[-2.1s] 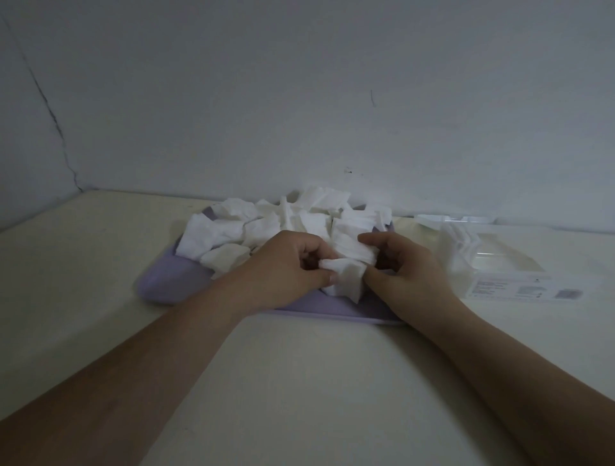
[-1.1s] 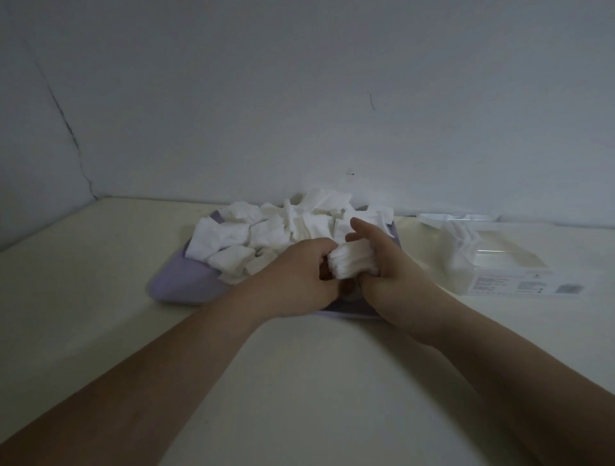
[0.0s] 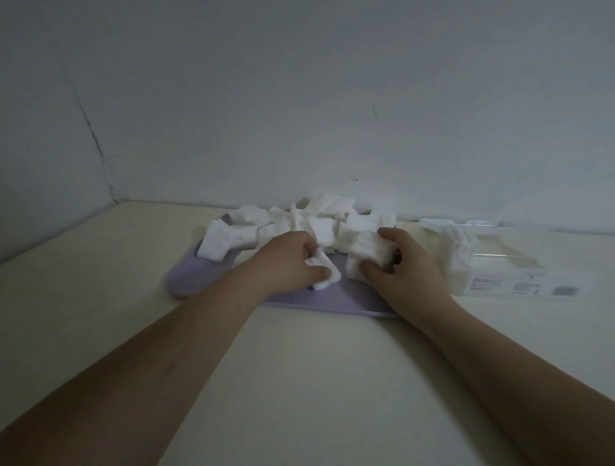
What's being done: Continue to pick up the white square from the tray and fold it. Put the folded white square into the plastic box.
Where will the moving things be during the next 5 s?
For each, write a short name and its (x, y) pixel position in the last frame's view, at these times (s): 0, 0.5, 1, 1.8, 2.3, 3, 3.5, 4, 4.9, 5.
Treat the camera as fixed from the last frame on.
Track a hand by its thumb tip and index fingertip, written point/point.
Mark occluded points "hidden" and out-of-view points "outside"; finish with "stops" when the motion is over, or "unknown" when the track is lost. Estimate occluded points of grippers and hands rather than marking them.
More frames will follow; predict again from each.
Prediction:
stack of white cotton squares: (370, 252) (376, 251) (367, 246) (356, 260) (350, 259) (349, 268) (357, 274) (369, 224) (500, 236) (498, 235)
white cotton square: (324, 270) (340, 245) (360, 275) (356, 276) hidden hidden hidden hidden hidden hidden
left hand: (330, 270)/(318, 253) (336, 246)/(337, 247) (348, 280)/(354, 271) (352, 270)/(342, 262) (355, 279)/(348, 249) (360, 291)/(364, 248) (362, 297)/(370, 258) (368, 232)/(374, 216) (468, 242)/(464, 231) (468, 241)/(463, 232)
right hand: (367, 261)/(381, 226) (362, 262)/(380, 231) (363, 262)/(378, 241) (357, 252)/(363, 243) (362, 273)/(353, 241) (353, 259)/(352, 252) (370, 258)/(353, 245) (369, 238)/(366, 225) (493, 245)/(514, 246) (485, 244)/(510, 246)

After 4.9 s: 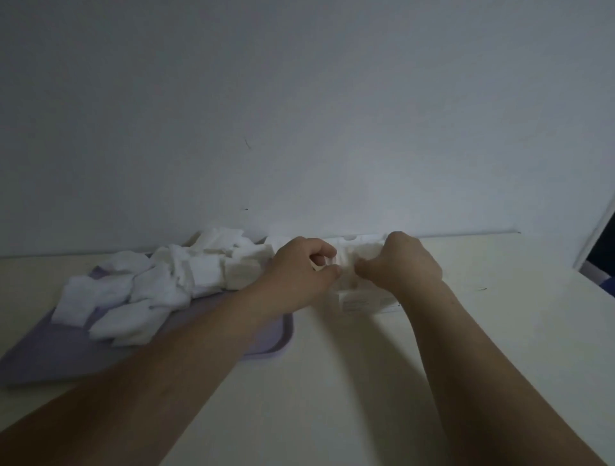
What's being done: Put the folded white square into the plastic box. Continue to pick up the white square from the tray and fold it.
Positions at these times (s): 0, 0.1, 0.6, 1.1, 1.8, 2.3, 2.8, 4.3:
stack of white cotton squares: (363, 256) (360, 255) (356, 270) stops
stack of white cotton squares: hidden hidden hidden (222, 279) (222, 279) (243, 267) (211, 293) (210, 307)
left hand: (337, 265)/(335, 254) (338, 264)/(335, 255) (334, 261)/(330, 251) (193, 308)/(189, 285) (222, 291)/(227, 276) (248, 277)/(254, 276) (213, 308)/(220, 307) (229, 309)/(230, 299)
right hand: (363, 263)/(380, 261) (356, 263)/(376, 262) (351, 253)/(378, 254) (246, 288)/(249, 272) (271, 273)/(282, 246) (264, 253)/(265, 251) (260, 284)/(253, 251) (257, 292)/(252, 285)

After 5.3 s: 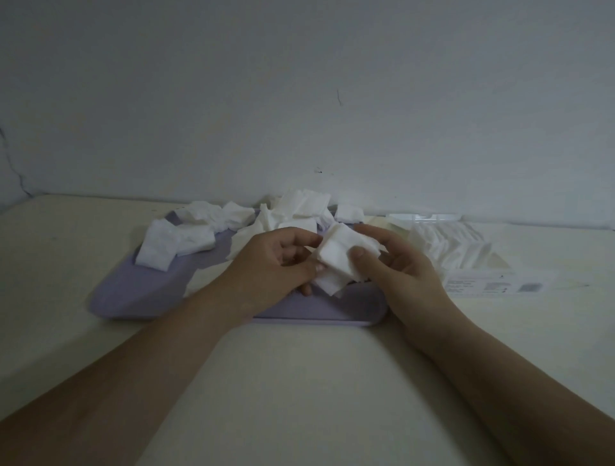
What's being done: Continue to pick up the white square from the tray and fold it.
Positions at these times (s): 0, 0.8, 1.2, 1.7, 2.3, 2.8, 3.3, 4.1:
stack of white cotton squares: (341, 257) (340, 257) (336, 260) (333, 268) (352, 251) (333, 275) (338, 276) (338, 271)
white cotton square: (206, 278) (206, 278) (206, 278) (206, 278) (206, 278) (206, 278) (236, 283) (282, 290)
left hand: (319, 265)/(323, 247) (319, 257)/(317, 258) (323, 256)/(319, 259) (327, 259)/(318, 263) (327, 287)/(332, 271) (330, 275)/(326, 267) (306, 257)/(298, 246) (277, 286)/(271, 260)
right hand: (359, 253)/(353, 233) (355, 258)/(354, 244) (353, 263)/(354, 255) (348, 249)/(343, 248) (362, 253)/(364, 240) (341, 272)/(330, 258) (338, 276)/(339, 262) (350, 272)/(336, 245)

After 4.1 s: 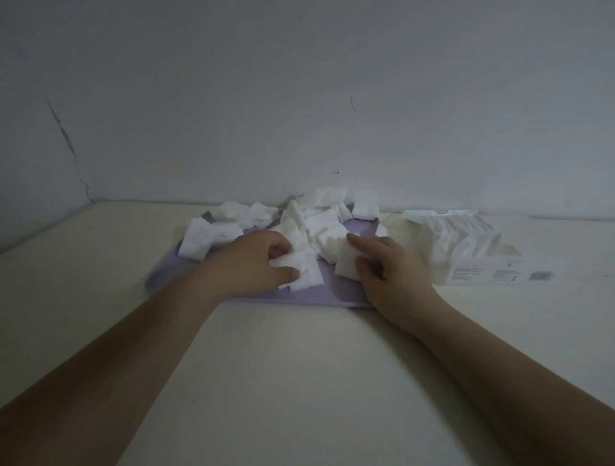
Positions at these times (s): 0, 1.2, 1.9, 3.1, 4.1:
stack of white cotton squares: (352, 259) (352, 257) (350, 260) (338, 259) (350, 254)
white cotton square: (299, 270) (344, 266) hidden hidden hidden
white cotton square: hidden hidden hidden (299, 278) (341, 275)
left hand: (298, 274)/(292, 252) (334, 271)/(332, 235) (341, 279)/(337, 265) (296, 274)/(289, 257) (343, 272)/(335, 270)
right hand: (363, 261)/(351, 237) (361, 263)/(355, 245) (364, 278)/(350, 232) (343, 271)/(342, 239) (349, 270)/(356, 243)

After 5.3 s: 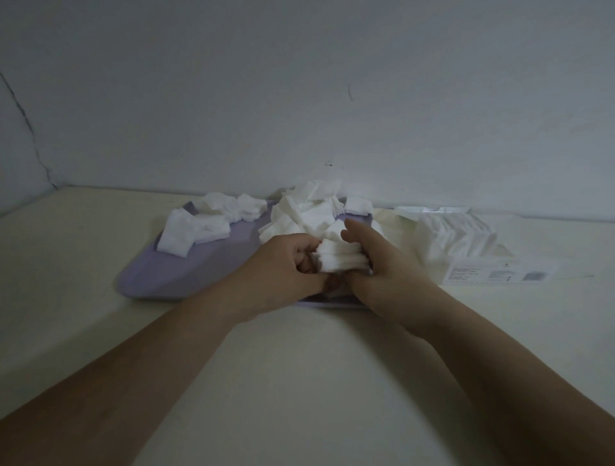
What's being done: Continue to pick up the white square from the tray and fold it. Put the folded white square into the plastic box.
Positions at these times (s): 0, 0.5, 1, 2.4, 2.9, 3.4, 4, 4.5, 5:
stack of white cotton squares: (340, 259) (350, 238) (477, 187) (519, 227) stops
stack of white cotton squares: hidden hidden hidden hidden (349, 254) (339, 245) (325, 224) (337, 226) (351, 253)
white cotton square: hidden hidden hidden hidden (385, 225) (380, 223) (374, 219) (355, 252) (357, 255)
left hand: (342, 282)/(337, 260) (350, 263)/(343, 247) (460, 198)/(454, 194) (397, 225)/(401, 222) (342, 250)/(333, 256) (347, 258)/(339, 233) (321, 233)/(332, 216) (333, 234)/(335, 218) (342, 255)/(355, 242)
right hand: (352, 276)/(341, 228) (350, 263)/(355, 203) (469, 196)/(453, 206) (521, 225)/(504, 227) (384, 264)/(381, 235) (357, 256)/(360, 244) (382, 223)/(375, 223) (370, 247)/(360, 242) (367, 252)/(371, 246)

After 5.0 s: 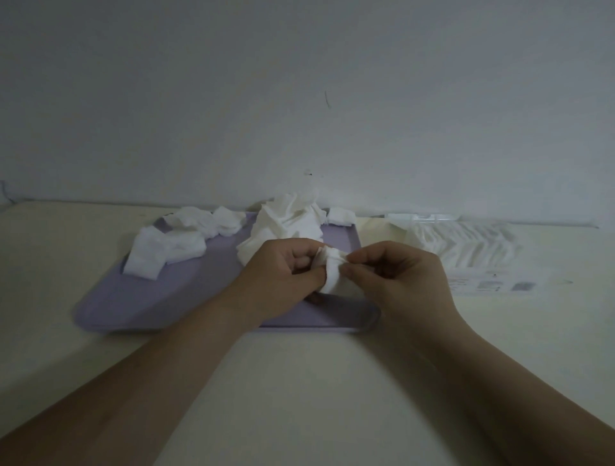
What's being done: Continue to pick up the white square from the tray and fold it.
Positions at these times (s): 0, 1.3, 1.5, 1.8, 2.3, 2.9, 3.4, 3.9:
stack of white cotton squares: (332, 270) (344, 269) (342, 264) (336, 255) (347, 247) (335, 259) (331, 262) (332, 267)
white cotton square: hidden hidden (287, 262) (286, 262) (302, 266) (324, 272) (324, 273) hidden
left hand: (323, 271)/(336, 257) (307, 260)/(319, 250) (271, 244)/(268, 230) (278, 264)/(270, 245) (312, 262)/(313, 257) (328, 273)/(325, 240) (331, 273)/(323, 245) (328, 276)/(320, 260)
right hand: (347, 269)/(352, 264) (352, 270)/(348, 254) (349, 266)/(350, 256) (344, 253)/(347, 248) (353, 247)/(358, 237) (338, 268)/(337, 254) (338, 263)/(329, 251) (345, 276)/(337, 259)

